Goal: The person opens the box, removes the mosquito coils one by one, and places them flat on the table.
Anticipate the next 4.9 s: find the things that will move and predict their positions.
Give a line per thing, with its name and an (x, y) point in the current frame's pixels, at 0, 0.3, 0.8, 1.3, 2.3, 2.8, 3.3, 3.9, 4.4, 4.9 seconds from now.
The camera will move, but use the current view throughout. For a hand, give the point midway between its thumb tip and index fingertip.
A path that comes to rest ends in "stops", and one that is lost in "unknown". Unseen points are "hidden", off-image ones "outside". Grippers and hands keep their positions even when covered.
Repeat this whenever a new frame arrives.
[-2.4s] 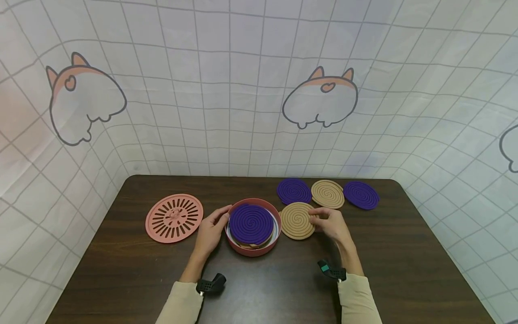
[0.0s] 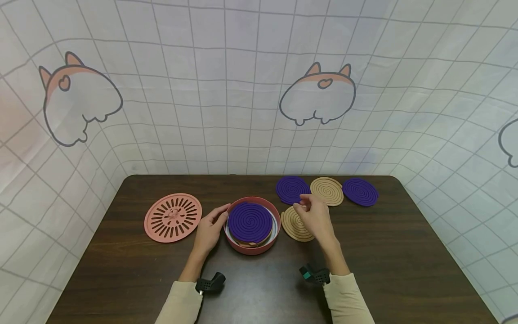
right hand: (295, 199) (289, 200) (279, 202) (266, 208) (259, 213) (258, 214) (260, 213) (256, 219) (259, 216) (268, 211)

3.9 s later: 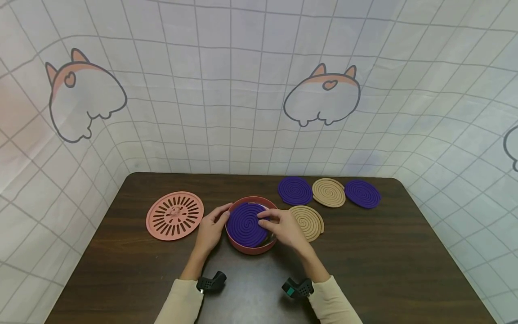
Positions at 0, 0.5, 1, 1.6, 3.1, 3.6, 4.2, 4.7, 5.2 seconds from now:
purple mosquito coil: (248, 224) (251, 223) (259, 217) (275, 212) (327, 206) (337, 210) (344, 216) (343, 222) (342, 223)
right hand: (258, 218) (261, 216) (270, 211) (286, 207) (336, 204) (345, 208) (353, 213) (351, 218) (351, 222)

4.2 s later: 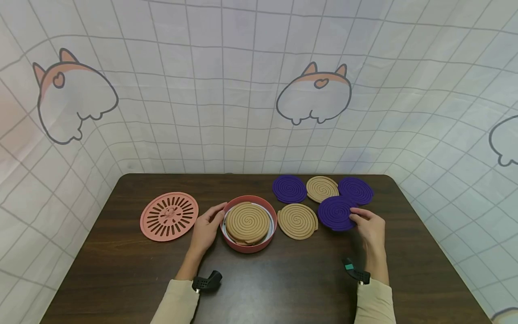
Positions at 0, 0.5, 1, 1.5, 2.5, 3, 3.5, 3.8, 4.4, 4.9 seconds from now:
right hand: (346, 210) (344, 215) (345, 218) (347, 219) (346, 212) (339, 204) (324, 199) (313, 197) (300, 198) (289, 198)

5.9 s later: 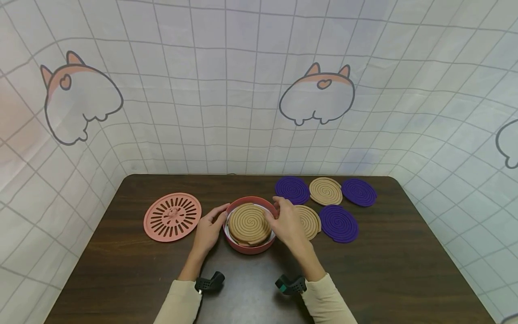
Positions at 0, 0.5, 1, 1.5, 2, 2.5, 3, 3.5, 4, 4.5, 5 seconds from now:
tan mosquito coil: (250, 223) (250, 223) (249, 222) (249, 222) (247, 223) (245, 224) (246, 224) (246, 224) (252, 217) (266, 207) (278, 202)
right hand: (267, 203) (258, 208) (254, 210) (253, 211) (254, 209) (257, 208) (255, 212) (255, 214) (262, 208) (277, 201) (289, 197)

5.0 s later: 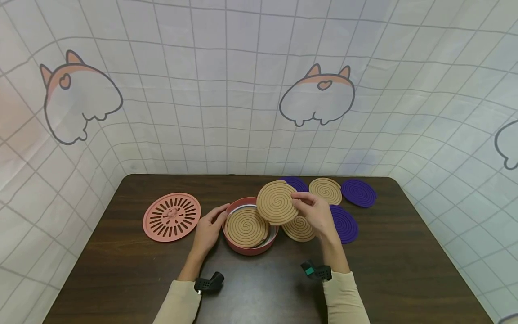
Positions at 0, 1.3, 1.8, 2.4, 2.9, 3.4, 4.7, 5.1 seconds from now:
tan mosquito coil: (278, 202) (320, 195) (336, 198) (355, 204) (366, 210) (373, 215) (374, 223) (375, 223)
right hand: (289, 197) (331, 194) (345, 196) (362, 203) (373, 209) (378, 216) (386, 225) (384, 218)

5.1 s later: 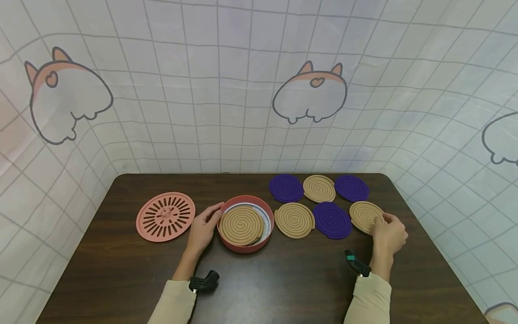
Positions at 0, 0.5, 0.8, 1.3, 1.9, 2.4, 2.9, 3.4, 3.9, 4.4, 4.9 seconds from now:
right hand: (377, 214) (369, 202) (359, 196) (336, 189) (307, 187) (284, 191) (268, 197) (256, 204) (253, 214) stops

